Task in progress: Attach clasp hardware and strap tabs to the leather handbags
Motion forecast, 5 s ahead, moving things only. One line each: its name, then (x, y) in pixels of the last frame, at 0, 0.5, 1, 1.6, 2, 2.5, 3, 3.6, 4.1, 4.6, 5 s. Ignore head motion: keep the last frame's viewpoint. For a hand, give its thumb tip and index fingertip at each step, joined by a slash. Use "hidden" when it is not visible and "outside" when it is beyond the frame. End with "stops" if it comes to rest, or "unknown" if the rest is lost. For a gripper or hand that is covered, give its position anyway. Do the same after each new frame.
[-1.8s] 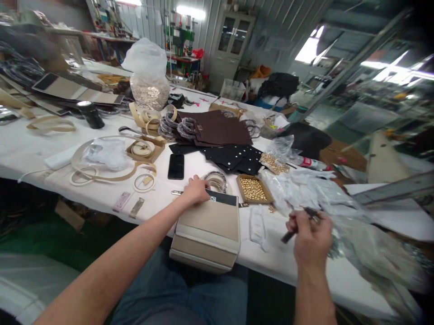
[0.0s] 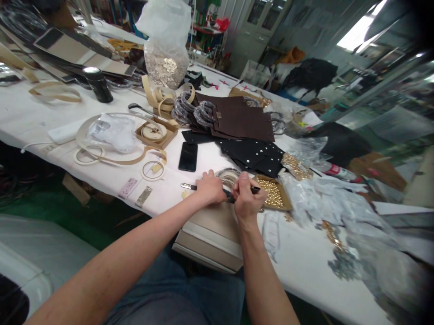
flat dark metal tool: (244, 193) (244, 196) (243, 197) (257, 203) (244, 204) (242, 192) (236, 209) (222, 208) (234, 185) stops
right hand: (243, 174)/(236, 191) (243, 174)/(236, 192) (242, 174)/(235, 192) (269, 181)/(258, 201) (250, 185)/(245, 205) (257, 166)/(247, 183) (254, 194)/(241, 210) (233, 192)/(225, 207) (242, 158)/(240, 174) (241, 153)/(247, 169) (239, 156)/(242, 170)

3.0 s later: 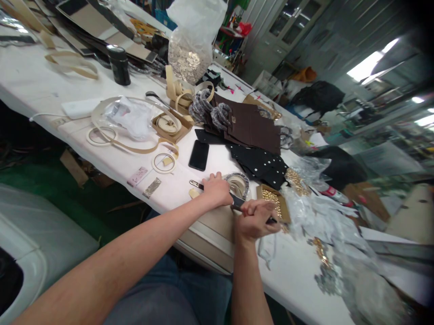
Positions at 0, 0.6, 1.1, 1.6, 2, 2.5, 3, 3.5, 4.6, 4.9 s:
flat dark metal tool: (256, 215) (244, 213) (250, 191) (251, 189) (251, 190) (251, 205) (260, 205) (249, 204) stops
right hand: (273, 203)/(254, 216) (252, 198)/(238, 210) (258, 165)/(253, 181) (257, 160)/(258, 177) (254, 163)/(254, 177) (260, 185)/(247, 201) (275, 185)/(263, 203) (261, 185)/(249, 200) unknown

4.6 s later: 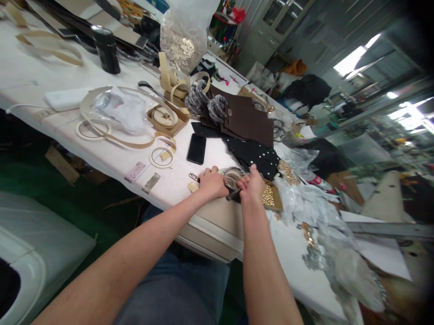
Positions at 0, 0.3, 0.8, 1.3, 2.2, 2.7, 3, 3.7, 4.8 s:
beige handbag with black trim: (214, 224) (212, 225) (209, 227) (217, 226) (214, 225) (211, 223) (210, 224) (220, 221) (231, 223)
flat dark metal tool: (251, 195) (252, 195) (244, 192) (250, 184) (245, 183) (247, 188) (244, 190) (291, 246) (285, 242)
left hand: (228, 190)/(228, 185) (227, 191)/(228, 185) (228, 190)/(228, 186) (229, 191)/(228, 186) (227, 190)/(228, 187) (227, 189)/(227, 187) (228, 190)/(228, 187) (225, 192)/(229, 185) (233, 188)/(238, 170)

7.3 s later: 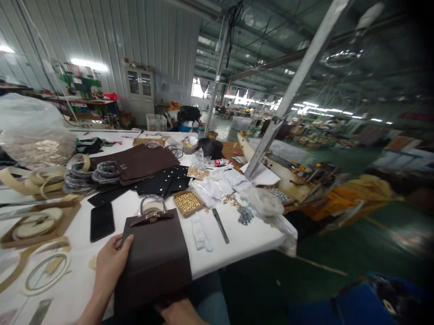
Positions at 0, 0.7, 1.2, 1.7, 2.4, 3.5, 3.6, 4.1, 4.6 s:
dark brown handbag: (153, 258) (150, 263) (151, 261) (149, 268) (149, 275) (139, 283) (133, 288) (132, 290) (130, 291)
small gold clasp piece: hidden hidden (233, 200) (231, 203) (151, 243) (130, 240) (124, 238) (116, 237) (115, 237)
left hand: (131, 234)/(128, 236) (122, 250)/(117, 256) (122, 251)/(118, 257) (123, 249)/(117, 253) (130, 235)/(126, 232) (111, 234)/(115, 244) (108, 235)/(113, 244) (103, 237)/(108, 247) (101, 238)/(107, 248)
right hand: (158, 322)/(155, 311) (244, 208)/(242, 204) (233, 202)/(231, 204) (234, 202)/(231, 202) (147, 247)/(151, 237) (126, 242)/(133, 233) (121, 239)/(126, 228) (117, 235)/(118, 233) (114, 239)/(117, 238)

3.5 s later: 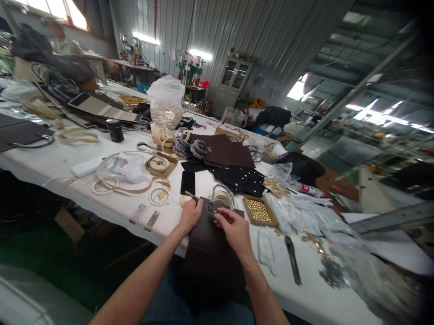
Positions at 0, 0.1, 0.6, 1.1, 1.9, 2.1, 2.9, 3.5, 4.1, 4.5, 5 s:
dark brown handbag: (213, 249) (210, 249) (209, 249) (208, 249) (214, 250) (218, 247) (216, 231) (221, 245) (213, 252) (214, 255) (215, 251)
small gold clasp piece: (216, 213) (213, 208) (205, 203) (205, 203) hidden hidden hidden hidden hidden hidden hidden
small gold clasp piece: hidden hidden hidden hidden hidden hidden (314, 236) (333, 241) (233, 235) (214, 223) (231, 214)
left hand: (201, 198)/(201, 208) (200, 198)/(200, 207) (197, 197)/(197, 207) (196, 198)/(197, 207) (198, 201)/(198, 212) (203, 203)/(199, 213) (211, 205)/(202, 210) (213, 206)/(208, 210) (205, 211)/(202, 212) (205, 214)/(203, 213) (204, 214)/(201, 217)
right hand: (216, 213)/(217, 208) (213, 208)/(214, 202) (207, 203)/(206, 201) (206, 204)/(205, 204) (206, 209)/(202, 209) (207, 216)/(205, 205) (321, 236)/(319, 240) (341, 240)/(341, 238) (234, 240)/(229, 234) (216, 223)/(212, 220) (235, 213)/(233, 213)

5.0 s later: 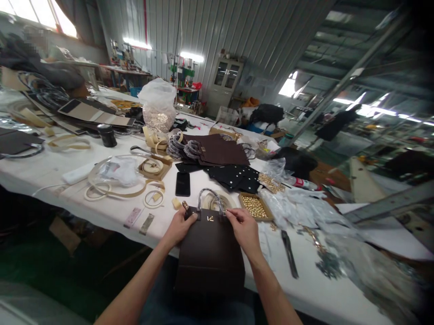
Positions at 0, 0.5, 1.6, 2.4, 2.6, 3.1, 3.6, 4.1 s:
dark brown handbag: (210, 250) (210, 251) (213, 256) (221, 260) (223, 260) (225, 264) (221, 262) (217, 264)
left hand: (198, 214)/(195, 217) (197, 216)/(195, 218) (202, 227)/(204, 218) (205, 229)/(205, 224) (205, 231)/(203, 225) (213, 237)/(212, 229) (208, 233)/(205, 226) (207, 235)/(203, 227)
right hand: (229, 211)/(227, 211) (229, 216)/(228, 214) (231, 221)/(227, 221) (248, 229)/(242, 223) (247, 231)/(243, 226) (246, 234)/(247, 235) (245, 234)/(244, 227) (240, 241)/(254, 228)

